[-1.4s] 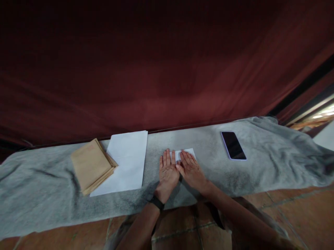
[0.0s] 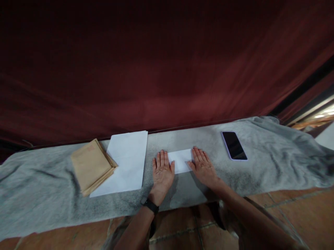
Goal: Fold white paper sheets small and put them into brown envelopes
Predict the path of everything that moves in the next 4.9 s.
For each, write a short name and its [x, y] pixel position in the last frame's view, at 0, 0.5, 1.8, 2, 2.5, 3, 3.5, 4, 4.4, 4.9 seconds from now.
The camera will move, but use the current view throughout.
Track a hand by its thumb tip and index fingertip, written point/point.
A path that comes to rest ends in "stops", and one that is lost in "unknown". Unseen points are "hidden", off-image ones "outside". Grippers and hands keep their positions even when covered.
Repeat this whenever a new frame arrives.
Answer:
folded white paper sheet: [181, 161] [183, 161] [184, 149] [184, 160] [182, 163] stops
left hand: [171, 163]/[166, 153] [177, 166]/[173, 154] [175, 160]/[178, 162] [177, 171]/[181, 172] [175, 175]/[181, 174] [180, 171]/[180, 158] [181, 169]/[173, 156] [183, 170]/[173, 156] [183, 170]/[174, 156] [180, 171]/[180, 158]
right hand: [189, 163]/[193, 150] [195, 159]/[193, 150] [204, 149]/[195, 144] [204, 152]/[194, 150] [184, 165]/[181, 156] [184, 166]/[182, 156] [187, 165]/[188, 152] [193, 163]/[194, 151] [191, 163]/[191, 150] [182, 169]/[181, 158]

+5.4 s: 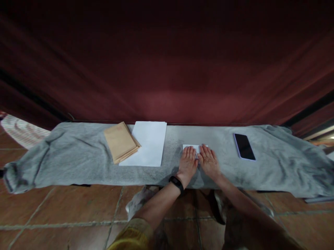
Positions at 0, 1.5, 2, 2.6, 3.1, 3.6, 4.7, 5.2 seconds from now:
left hand: [196, 160]/[195, 150] [195, 159]/[194, 150] [193, 155]/[186, 145] [187, 153]/[184, 143] [195, 159]/[198, 147] [192, 155]/[188, 146] [195, 160]/[191, 147] [201, 170]/[196, 156]
right hand: [200, 156]/[199, 147] [198, 158]/[195, 149] [201, 155]/[203, 146] [206, 155]/[208, 146] [196, 157]/[194, 147] [199, 156]/[201, 147] [205, 158]/[206, 147] [196, 159]/[194, 149]

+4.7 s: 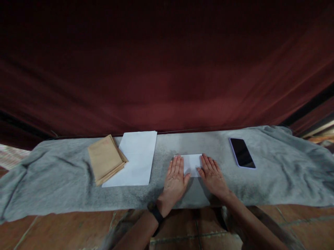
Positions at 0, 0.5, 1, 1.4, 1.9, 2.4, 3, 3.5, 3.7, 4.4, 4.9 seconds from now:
left hand: [188, 174]/[182, 159] [195, 186]/[190, 168] [196, 193]/[193, 173] [185, 183]/[182, 165] [188, 172]/[182, 158] [183, 178]/[184, 165] [180, 162]/[183, 162] [177, 166]/[177, 152] [176, 166]/[179, 153] [190, 171]/[189, 159] [190, 173]/[187, 159]
right hand: [199, 170]/[201, 157] [189, 173]/[186, 161] [191, 171]/[190, 159] [196, 169]/[197, 157] [196, 170]/[198, 156] [205, 167]/[198, 158] [203, 166]/[198, 163] [204, 161]/[203, 164] [203, 162]/[204, 164] [197, 164]/[196, 156] [192, 170]/[192, 159]

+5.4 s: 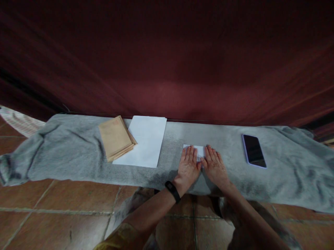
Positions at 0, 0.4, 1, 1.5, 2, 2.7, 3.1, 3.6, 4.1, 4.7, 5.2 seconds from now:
left hand: [200, 163]/[196, 150] [198, 162]/[191, 148] [193, 158]/[185, 146] [191, 157]/[185, 146] [190, 156]/[185, 145] [197, 159]/[189, 146] [193, 158]/[184, 145] [191, 157]/[184, 144] [197, 170]/[201, 156] [195, 167]/[193, 152] [200, 169]/[189, 151]
right hand: [203, 161]/[204, 149] [203, 161]/[207, 149] [206, 160]/[212, 148] [195, 160]/[196, 148] [198, 160]/[202, 148] [202, 160]/[206, 148] [207, 159]/[210, 149] [210, 159]/[212, 149] [194, 166]/[195, 152] [201, 167]/[206, 153] [206, 165]/[213, 153]

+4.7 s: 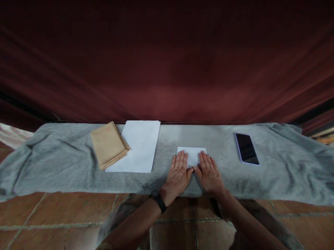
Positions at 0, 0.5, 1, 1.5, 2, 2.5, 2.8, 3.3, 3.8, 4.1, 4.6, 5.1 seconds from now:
folded white paper sheet: [192, 158] [193, 159] [193, 158] [193, 158] [191, 158] [191, 158] [191, 159] [193, 147] [190, 160] stops
left hand: [190, 170]/[187, 154] [195, 171]/[184, 154] [192, 170]/[186, 154] [190, 168]/[191, 155] [187, 159]/[185, 148] [182, 154]/[182, 147] [181, 151]/[183, 151] [181, 157]/[186, 159] [178, 169]/[184, 170] [184, 164]/[188, 161] [188, 164]/[187, 151] [191, 166]/[183, 150]
right hand: [196, 169]/[200, 154] [201, 167]/[207, 154] [192, 165]/[191, 151] [193, 164]/[190, 154] [193, 162]/[195, 150] [201, 156]/[200, 148] [203, 155]/[200, 145] [212, 156]/[205, 153] [206, 167]/[199, 166] [195, 163]/[190, 154] [191, 164]/[190, 153] [196, 164]/[199, 151]

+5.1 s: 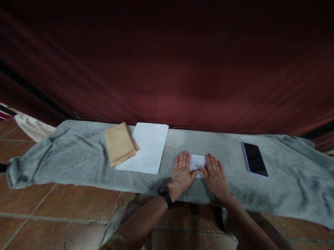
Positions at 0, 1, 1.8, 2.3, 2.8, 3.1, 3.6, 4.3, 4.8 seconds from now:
left hand: [198, 171]/[190, 155] [195, 171]/[191, 158] [196, 174]/[187, 158] [194, 173]/[184, 157] [189, 171]/[183, 156] [189, 171]/[182, 158] [201, 171]/[196, 158] [196, 170]/[188, 156] [194, 172]/[196, 159]
right hand: [203, 170]/[206, 157] [198, 171]/[196, 159] [202, 170]/[201, 159] [208, 166]/[211, 155] [195, 171]/[197, 160] [199, 170]/[201, 158] [203, 169]/[204, 159] [211, 166]/[216, 155] [196, 173]/[195, 160]

